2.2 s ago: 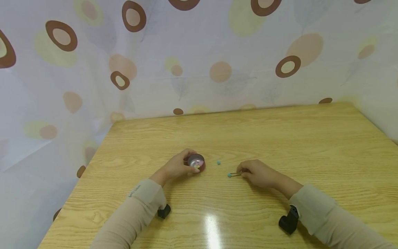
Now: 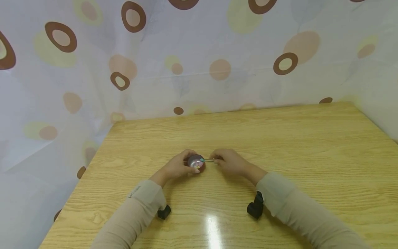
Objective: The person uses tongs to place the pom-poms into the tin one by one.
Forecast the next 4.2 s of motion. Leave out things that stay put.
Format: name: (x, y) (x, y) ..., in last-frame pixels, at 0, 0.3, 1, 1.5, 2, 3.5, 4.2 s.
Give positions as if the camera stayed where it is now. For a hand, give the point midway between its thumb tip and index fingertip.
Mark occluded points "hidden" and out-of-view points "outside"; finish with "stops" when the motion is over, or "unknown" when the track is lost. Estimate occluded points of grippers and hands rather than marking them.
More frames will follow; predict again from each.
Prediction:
small metal tongs: (210, 161) (207, 161) (201, 161) (201, 161) (205, 160) (225, 162) (224, 163)
blue pom-pom: (202, 160) (200, 161) (194, 161) (193, 164) stops
right hand: (216, 159) (213, 159) (208, 159) (208, 159) (212, 157) (232, 160) (231, 161)

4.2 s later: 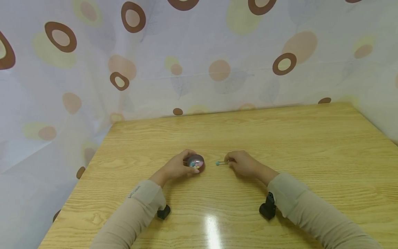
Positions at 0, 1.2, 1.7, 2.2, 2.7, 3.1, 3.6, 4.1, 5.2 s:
small metal tongs: (224, 163) (211, 157) (207, 158) (204, 159) (205, 159) (210, 159) (227, 157) (237, 156) (239, 157)
blue pom-pom: (218, 164) (205, 156) (200, 158) (197, 159) stops
right hand: (230, 161) (219, 155) (214, 156) (212, 157) (212, 157) (217, 157) (234, 156) (243, 156) (247, 159)

